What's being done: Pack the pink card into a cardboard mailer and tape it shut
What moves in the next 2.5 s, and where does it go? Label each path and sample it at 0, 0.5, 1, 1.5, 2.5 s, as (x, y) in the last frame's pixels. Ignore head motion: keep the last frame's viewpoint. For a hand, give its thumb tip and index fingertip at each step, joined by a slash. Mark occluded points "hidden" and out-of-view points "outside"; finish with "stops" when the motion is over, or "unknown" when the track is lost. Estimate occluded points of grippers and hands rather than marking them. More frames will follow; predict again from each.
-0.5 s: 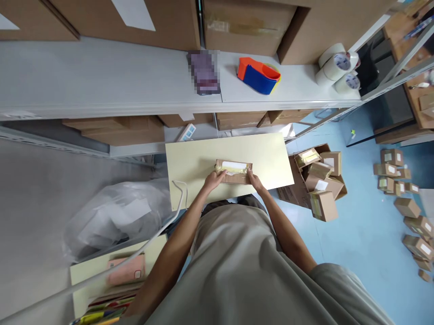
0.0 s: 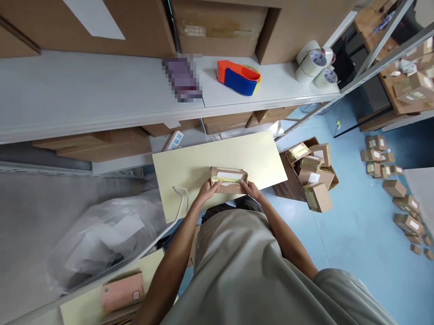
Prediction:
brown cardboard mailer with white label: (229, 179) (250, 175) (276, 166) (335, 162) (353, 172)
left hand: (221, 181)/(220, 180) (237, 189)/(236, 181) (260, 178)/(256, 176) (311, 171)/(310, 165) (288, 180)/(289, 177)

